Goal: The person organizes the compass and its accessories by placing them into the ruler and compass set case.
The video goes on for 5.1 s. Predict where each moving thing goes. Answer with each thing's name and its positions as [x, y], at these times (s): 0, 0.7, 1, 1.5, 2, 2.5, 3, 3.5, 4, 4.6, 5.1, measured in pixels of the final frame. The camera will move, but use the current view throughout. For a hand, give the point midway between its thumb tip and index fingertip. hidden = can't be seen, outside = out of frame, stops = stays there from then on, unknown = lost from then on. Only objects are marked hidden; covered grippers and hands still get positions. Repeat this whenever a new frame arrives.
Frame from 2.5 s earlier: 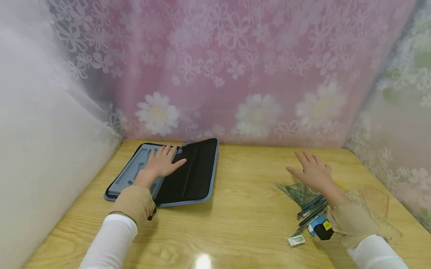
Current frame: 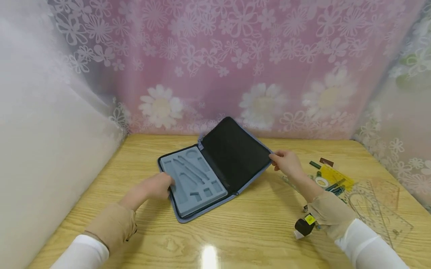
blue zippered compass set case: [212, 169] [219, 168] [220, 168] [222, 165] [224, 161] [224, 161] [225, 160] [227, 161] stops
left hand: [173, 190] [201, 204] [215, 207] [235, 203] [244, 199] [245, 197] [210, 177] [200, 185] stops
right hand: [274, 156] [259, 179] [262, 178] [262, 171] [260, 178] [260, 177] [261, 176] [264, 176] [267, 176] [306, 171] [317, 181]

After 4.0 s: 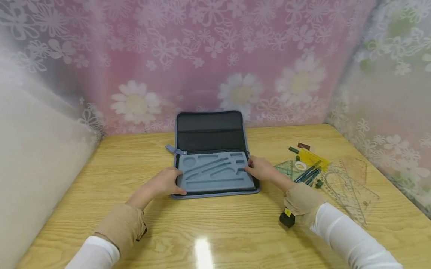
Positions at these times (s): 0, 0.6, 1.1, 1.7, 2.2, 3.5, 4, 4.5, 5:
small white tape roll: [301, 165] hidden hidden [298, 163] [254, 159] [188, 160] stops
left hand: [189, 182] [189, 182] [189, 183] [189, 183] [191, 178] [190, 162] stops
right hand: [250, 167] [287, 158] [297, 167] [300, 167] [257, 158] [193, 160] stops

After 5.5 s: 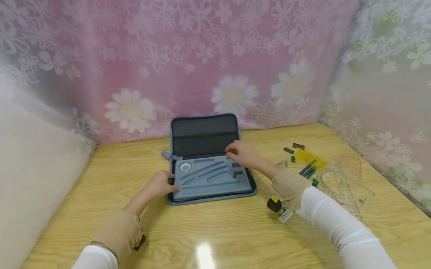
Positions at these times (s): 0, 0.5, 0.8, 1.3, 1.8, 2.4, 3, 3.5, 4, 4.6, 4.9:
long dark green lead box: [289, 150] [287, 150] [286, 149] [286, 151] [276, 145] [225, 153] [205, 158] [202, 160] stops
left hand: [182, 182] [183, 193] [183, 192] [183, 194] stops
right hand: [230, 153] [285, 144] [292, 153] [292, 155] [281, 149] [229, 152] [213, 158] [211, 160] [212, 160] [232, 150] [263, 146]

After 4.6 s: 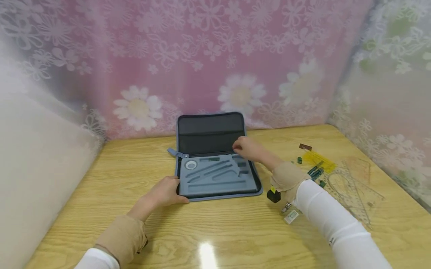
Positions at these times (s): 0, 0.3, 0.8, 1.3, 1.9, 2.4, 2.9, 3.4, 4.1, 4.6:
long dark green lead box: [214, 159] [214, 159] [214, 159] [214, 159] [214, 159] [214, 159] [214, 159] [214, 159] [202, 160] [204, 160]
small dark green sharpener: [300, 160] [300, 160] [300, 160] [299, 160] [268, 147] [236, 150] [208, 156] hidden hidden [213, 158]
right hand: [238, 149] [269, 146] [301, 158] [306, 162] [276, 152] [240, 150] [212, 157] [208, 159] [208, 159] [213, 158]

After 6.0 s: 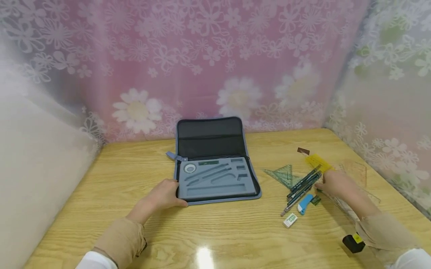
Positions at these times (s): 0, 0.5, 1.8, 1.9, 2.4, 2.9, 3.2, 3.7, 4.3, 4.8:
green angled compass attachment: [319, 186] [319, 185] [247, 163] [245, 164] [240, 175] stops
right hand: [324, 188] [323, 189] [251, 165] [250, 166] [246, 174] stops

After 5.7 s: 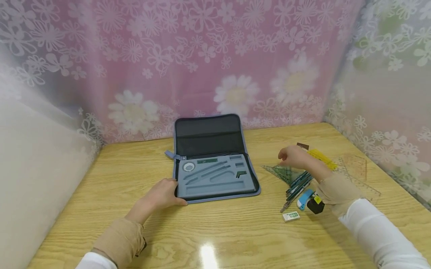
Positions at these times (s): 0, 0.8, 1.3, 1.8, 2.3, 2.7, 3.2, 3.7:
dark green pencil: [298, 179] [302, 180] [300, 175] [288, 162] [244, 177] [219, 185] [214, 186] [213, 191]
left hand: [187, 196] [188, 196] [188, 196] [186, 196] [200, 182] [214, 185] [201, 186] [197, 191]
right hand: [282, 161] [305, 176] [304, 174] [291, 165] [253, 173] [231, 182] [240, 183] [239, 188]

